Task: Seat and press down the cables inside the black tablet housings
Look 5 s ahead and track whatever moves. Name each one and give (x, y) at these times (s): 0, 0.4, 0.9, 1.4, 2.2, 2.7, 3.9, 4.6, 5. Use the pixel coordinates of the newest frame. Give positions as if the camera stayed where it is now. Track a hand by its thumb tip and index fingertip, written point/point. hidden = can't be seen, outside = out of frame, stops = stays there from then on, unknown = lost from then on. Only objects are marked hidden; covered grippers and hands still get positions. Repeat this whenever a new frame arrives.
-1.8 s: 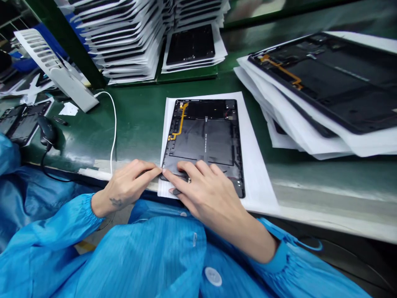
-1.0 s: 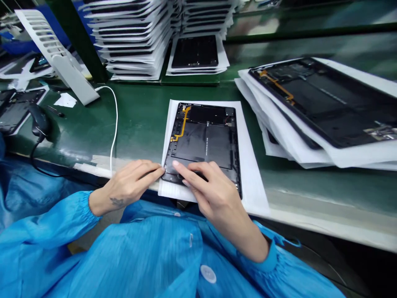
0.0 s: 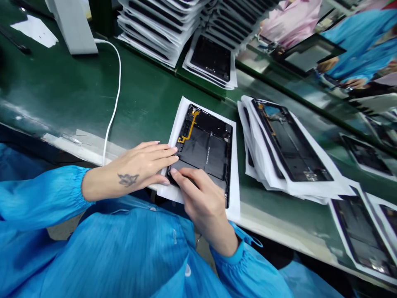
slim black pry tool: hidden hidden hidden hidden hidden (265, 230) hidden (217, 190) (216, 193)
left hand: (168, 179)/(178, 160) (167, 179)/(177, 160) (169, 179)/(179, 161) (170, 182)/(180, 160) (170, 180)/(179, 160) (150, 174)/(168, 167) (157, 177)/(175, 174) (173, 184)/(183, 174) (159, 182)/(174, 181)
right hand: (183, 181)/(171, 171) (177, 183)/(171, 178) (176, 184)/(173, 184) (188, 176)/(176, 169) (177, 180)/(170, 180) (263, 225)/(206, 201) (193, 206)/(194, 196) (191, 177)/(181, 178) (189, 180)/(180, 181)

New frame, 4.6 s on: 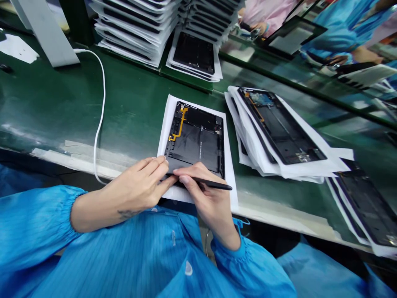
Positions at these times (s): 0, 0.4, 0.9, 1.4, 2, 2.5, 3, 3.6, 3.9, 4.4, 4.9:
black tablet housing on white sheet: (197, 143) (197, 143) (197, 143) (197, 143) (197, 143) (186, 125) (212, 25) (201, 45) stops
black tablet housing on white sheet: (280, 126) (280, 126) (280, 126) (280, 126) (280, 126) (280, 126) (280, 126) (280, 126) (280, 126) (271, 104) (197, 153)
slim black pry tool: (208, 183) (207, 186) (233, 203) (240, 220) (185, 218) (177, 210) (208, 195) (304, 172) (298, 182) (333, 149) (363, 291)
left hand: (166, 182)/(176, 171) (152, 182)/(167, 180) (170, 182)/(175, 177) (169, 184)/(178, 178) (156, 185)/(155, 190) (180, 100)/(172, 103) (223, 4)/outside (214, 98)/(244, 92) (196, 121)/(232, 120) (307, 108)/(279, 127) (186, 154)/(186, 136)
right hand: (182, 173)/(173, 175) (180, 176)/(171, 179) (201, 185)/(193, 186) (209, 195)/(198, 189) (192, 195)/(181, 200) (182, 187)/(170, 186) (205, 177)/(200, 168) (330, 171)/(295, 157) (325, 181)/(296, 167) (336, 138)/(310, 144) (300, 253)/(258, 224)

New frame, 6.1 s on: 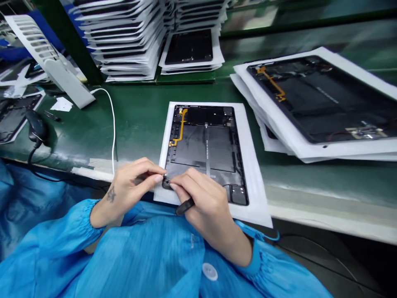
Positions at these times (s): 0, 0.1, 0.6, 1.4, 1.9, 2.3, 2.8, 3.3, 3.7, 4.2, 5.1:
slim black pry tool: (185, 206) (184, 205) (184, 210) (179, 218) hidden hidden hidden hidden hidden (206, 247) (201, 187)
left hand: (163, 176)/(166, 174) (164, 178)/(168, 176) (163, 176)/(166, 179) (152, 188)/(169, 177) (155, 181)/(169, 172) (166, 187)/(174, 163) (165, 186)/(174, 166) (165, 184)/(173, 165) (155, 182)/(162, 161) (154, 185)/(168, 179) (165, 190)/(178, 182)
right hand: (176, 182)/(170, 187) (175, 182)/(171, 187) (178, 188)/(171, 180) (172, 194)/(167, 184) (204, 180)/(179, 163) (186, 182)/(169, 176) (173, 189)/(173, 185) (173, 191)/(174, 188) (197, 186)/(186, 168) (172, 210)/(173, 201) (177, 177)/(171, 183)

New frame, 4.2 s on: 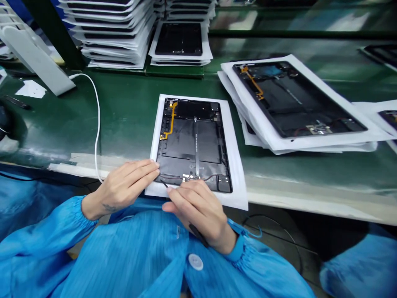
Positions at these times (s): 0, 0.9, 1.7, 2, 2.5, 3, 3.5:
black tablet housing on white sheet: (193, 142) (193, 142) (193, 142) (193, 142) (193, 142) (193, 142) (184, 140)
slim black pry tool: (197, 233) (193, 178) (191, 181) (224, 191) (208, 224) (181, 210) (161, 194)
left hand: (145, 179)/(159, 173) (156, 183)/(169, 174) (147, 184)/(161, 179) (152, 182)/(164, 174) (167, 182)/(176, 174) (156, 191)/(158, 196) (144, 130)/(152, 149)
right hand: (164, 203)/(165, 194) (170, 170)/(163, 176) (169, 175)/(163, 179) (194, 181)/(188, 182) (187, 198)/(177, 194) (173, 194)/(173, 188) (181, 179)/(162, 181)

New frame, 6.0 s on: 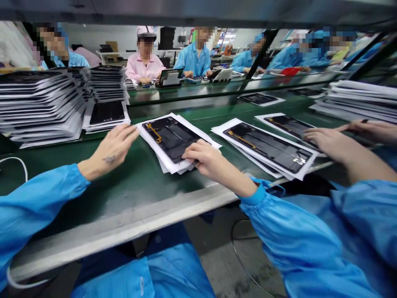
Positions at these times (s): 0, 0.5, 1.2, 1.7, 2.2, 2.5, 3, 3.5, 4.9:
black tablet housing on white sheet: (174, 137) (174, 137) (162, 135) (134, 188) stops
slim black pry tool: (193, 165) (185, 169) (166, 166) (146, 245) (128, 270) (130, 269) (134, 267) (127, 274) (109, 247)
left hand: (127, 144)/(140, 131) (139, 167)/(152, 162) (156, 136)/(156, 146) (103, 207)/(102, 180) (99, 249)/(97, 246) (101, 242)/(102, 239) (97, 236)/(99, 238) (94, 237)/(98, 230) (91, 227)/(95, 229)
right hand: (198, 158)/(183, 160) (190, 161)/(182, 165) (166, 156)/(161, 161) (124, 245)/(118, 239) (111, 251)/(101, 246) (112, 251)/(102, 245) (113, 254)/(104, 244) (110, 256)/(99, 246) (107, 227)/(101, 232)

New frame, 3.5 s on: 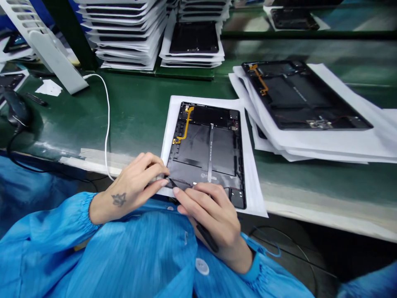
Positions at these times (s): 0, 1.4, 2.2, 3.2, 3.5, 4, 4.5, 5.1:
slim black pry tool: (205, 234) (181, 197) (175, 212) hidden hidden hidden hidden (212, 238)
left hand: (165, 179)/(168, 175) (167, 171)/(171, 174) (151, 176)/(165, 171) (169, 185)/(177, 161) (170, 184)/(176, 161) (169, 183)/(176, 161) (160, 181)/(167, 159) (157, 182)/(171, 175)
right hand: (181, 204)/(174, 192) (181, 178)/(172, 179) (182, 187)/(168, 177) (184, 181)/(169, 173) (182, 181)/(169, 175) (174, 181)/(175, 183) (191, 180)/(179, 160) (185, 200)/(180, 188)

